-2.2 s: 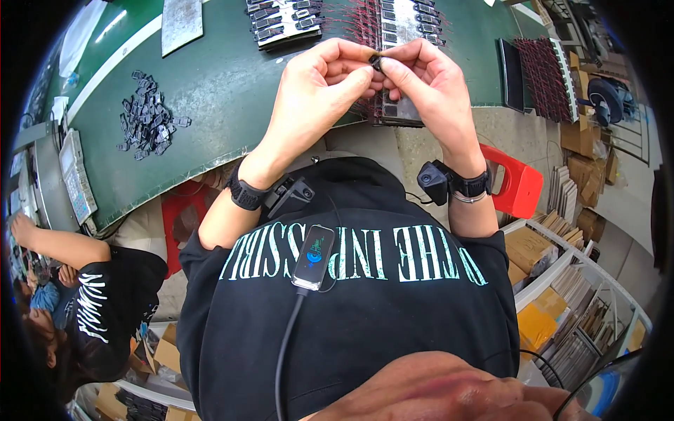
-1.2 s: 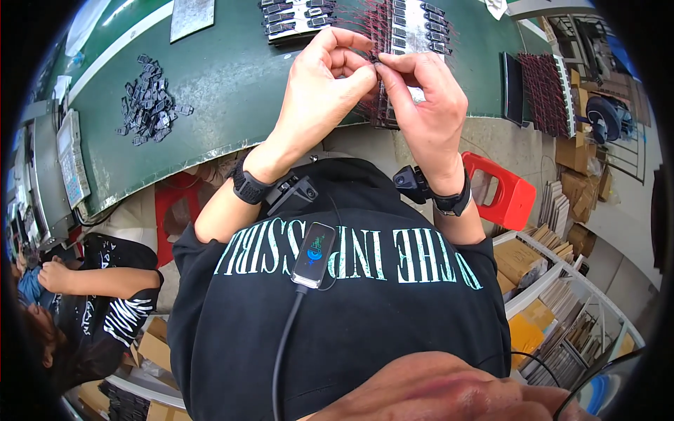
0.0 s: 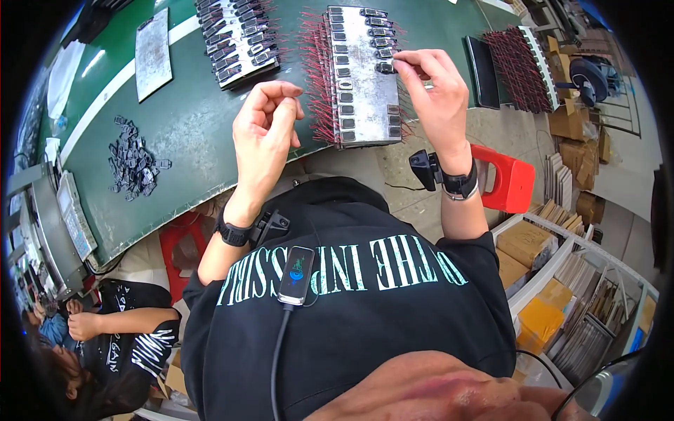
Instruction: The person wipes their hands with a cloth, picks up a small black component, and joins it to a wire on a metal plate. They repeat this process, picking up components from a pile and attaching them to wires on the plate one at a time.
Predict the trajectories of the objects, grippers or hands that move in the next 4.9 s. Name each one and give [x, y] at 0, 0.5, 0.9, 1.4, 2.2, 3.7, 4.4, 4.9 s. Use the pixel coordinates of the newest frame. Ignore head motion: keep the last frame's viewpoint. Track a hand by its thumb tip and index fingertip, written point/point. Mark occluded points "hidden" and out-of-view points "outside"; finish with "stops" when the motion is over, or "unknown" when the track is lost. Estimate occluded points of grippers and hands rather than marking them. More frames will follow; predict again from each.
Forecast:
small black plastic housing: [385, 67] [382, 67] [388, 69] [396, 67] [407, 65] stops
small black plastic housing: hidden hidden hidden hidden [198, 135] [350, 80] [361, 92] [395, 78]
left hand: [290, 98]/[297, 91] [283, 102]/[289, 94] [233, 126]/[236, 118] [173, 154]/[171, 145] [189, 145]/[185, 130] [334, 77]/[347, 71] [352, 89]/[360, 83] [330, 90]/[339, 78]
right hand: [402, 65]/[399, 56] [407, 67]/[383, 52] [405, 73]/[398, 62] [406, 62]/[400, 50] [435, 107]/[429, 95] [369, 82]/[365, 73] [367, 93]/[363, 79] [405, 82]/[404, 74]

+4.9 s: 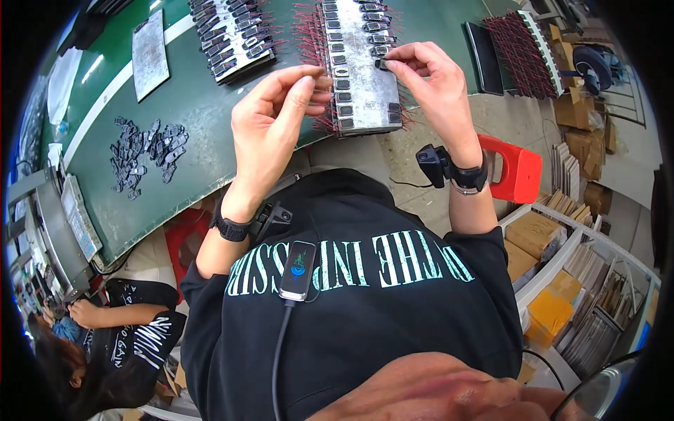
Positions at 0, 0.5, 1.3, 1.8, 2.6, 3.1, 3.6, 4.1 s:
small black plastic housing: [381, 64] [406, 67] stops
small black plastic housing: hidden hidden [204, 97] [322, 82] [365, 92] [373, 102] [414, 96] [404, 80]
tiny black wired component: [394, 119] [393, 115] [392, 110] [410, 120] [368, 89] [374, 99] [414, 95] hidden
left hand: [306, 81]/[317, 68] [198, 121]/[200, 106] [197, 98]/[197, 80] [305, 86]/[306, 79] [352, 90]/[360, 82] [365, 99]/[370, 94] [334, 100]/[343, 87] [325, 116]/[330, 106]
right hand: [391, 67]/[391, 59] [410, 106]/[404, 95] [397, 115]/[397, 100] [419, 121]/[423, 109] [383, 98]/[377, 86] [383, 100]/[380, 83] [426, 99]/[423, 86] [416, 85]/[412, 74]

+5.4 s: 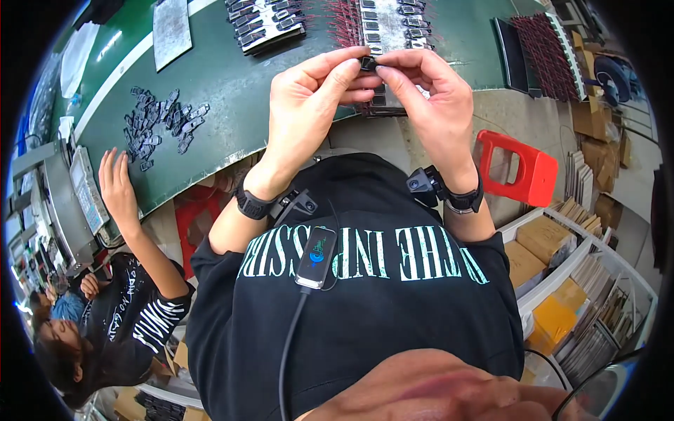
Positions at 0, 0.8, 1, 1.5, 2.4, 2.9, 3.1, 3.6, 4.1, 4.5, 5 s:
small black plastic housing: [368, 63] [369, 72] [369, 74] [366, 70] [364, 69] [363, 66] [364, 65] [362, 64] [370, 68] [416, 75] [413, 68]
tiny black wired component: [372, 64] [371, 72] [371, 74] [368, 70] [366, 69] [365, 66] [365, 65] [363, 64] [371, 68] [417, 75] [413, 68]
right hand: [386, 74]/[382, 59] [384, 75]/[382, 69] [383, 76]/[382, 71] [379, 75]/[376, 62] [375, 72]/[375, 66] [374, 69]/[377, 63] [375, 66]/[377, 58] [377, 76]/[379, 61] [380, 78]/[383, 65] [427, 81]/[426, 70] [427, 72]/[428, 62]

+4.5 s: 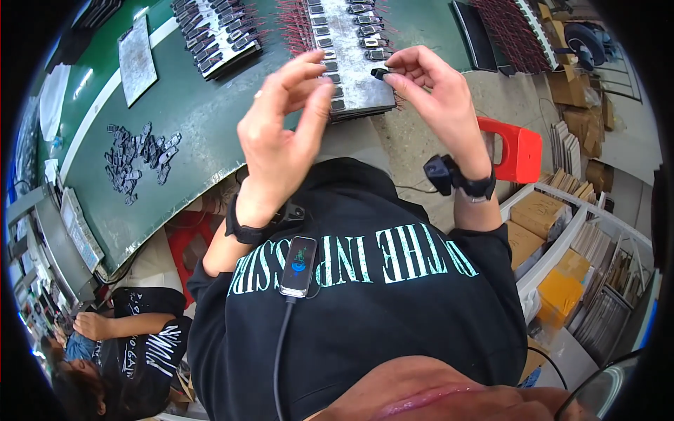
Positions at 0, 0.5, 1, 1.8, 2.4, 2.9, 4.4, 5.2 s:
small black plastic housing: [379, 74] [375, 66] hidden hidden hidden hidden [390, 65] [390, 65]
small black plastic housing: hidden hidden hidden hidden [291, 60] [307, 72] [385, 76] hidden
tiny black wired component: hidden hidden hidden hidden [304, 64] [310, 71] [385, 76] hidden
left hand: [327, 89]/[322, 70] [292, 97]/[293, 82] [218, 113]/[213, 100] [147, 116]/[147, 108] [274, 63]/[281, 48] [291, 75]/[300, 61] [306, 96]/[309, 82] [158, 123]/[154, 113]
right hand: [391, 78]/[389, 67] [391, 68]/[389, 58] outside outside [317, 73]/[312, 61] [324, 73]/[323, 64] [404, 83]/[402, 71] outside

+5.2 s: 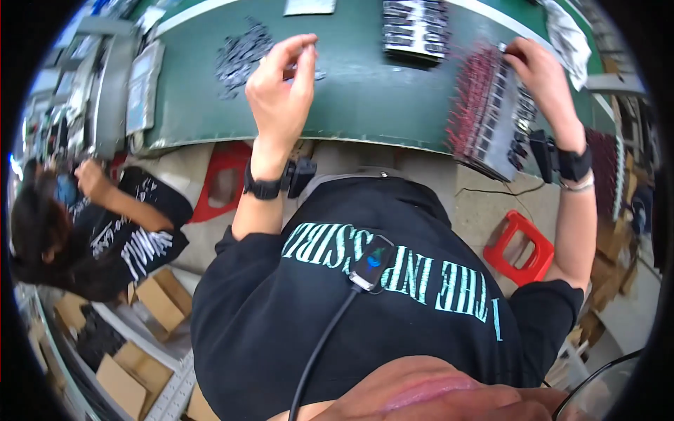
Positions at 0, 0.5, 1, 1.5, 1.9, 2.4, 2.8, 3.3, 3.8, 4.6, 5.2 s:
small black plastic housing: hidden hidden [413, 66] [462, 113] [456, 113] [456, 114] [456, 116] [460, 136] [485, 160] [502, 165] hidden
tiny black wired component: hidden [507, 57] [505, 105] [468, 117] [460, 115] [459, 116] [459, 117] [464, 138] [489, 162] [504, 165] hidden
left hand: [312, 54]/[313, 43] [317, 76]/[325, 66] [400, 65]/[409, 48] [452, 110]/[461, 103] [447, 110]/[452, 107] [446, 112]/[451, 107] [450, 120]/[449, 112] [456, 142]/[453, 129] [478, 159]/[484, 151] [457, 139]/[468, 130] [379, 96]/[388, 85]
right hand: [507, 54]/[509, 48] [507, 53]/[508, 44] [512, 107]/[508, 91] [476, 127]/[477, 115] [471, 127]/[473, 119] [470, 124]/[472, 119] [469, 130]/[474, 120] [475, 148]/[479, 138] [497, 169]/[492, 158] [513, 175]/[516, 167] [508, 63]/[506, 57]

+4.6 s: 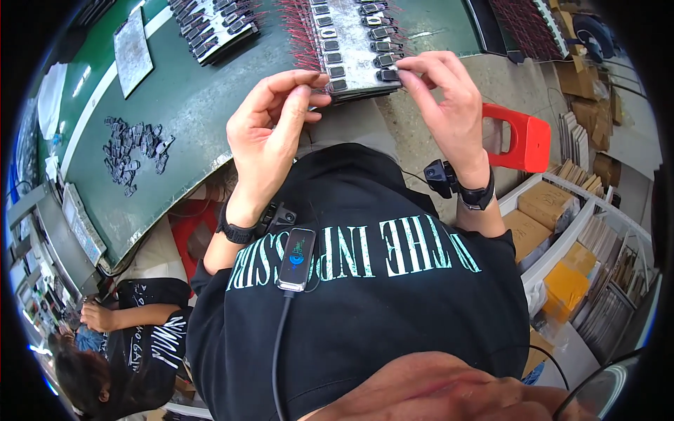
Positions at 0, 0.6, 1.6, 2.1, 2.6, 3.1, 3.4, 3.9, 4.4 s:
small black plastic housing: [388, 75] hidden [359, 96] stops
small black plastic housing: hidden hidden hidden hidden [186, 109] [291, 72] [291, 70] [298, 71] [301, 69]
tiny black wired component: hidden hidden [411, 39] [402, 38] [368, 56] [297, 65] [295, 69] [300, 70] [302, 69]
left hand: [303, 90]/[311, 72] [216, 108]/[217, 92] [191, 107]/[189, 112] [192, 119]/[185, 115] [192, 113]/[182, 104] [291, 86]/[291, 59] [291, 82]/[289, 52] [296, 80]/[291, 55] [290, 80]/[286, 64]
right hand: [406, 77]/[404, 67] outside [419, 42]/[405, 24] [417, 42]/[407, 26] [381, 55]/[369, 42] [308, 66]/[304, 54] [307, 68]/[301, 60] [313, 67]/[306, 57] [318, 50]/[308, 36]

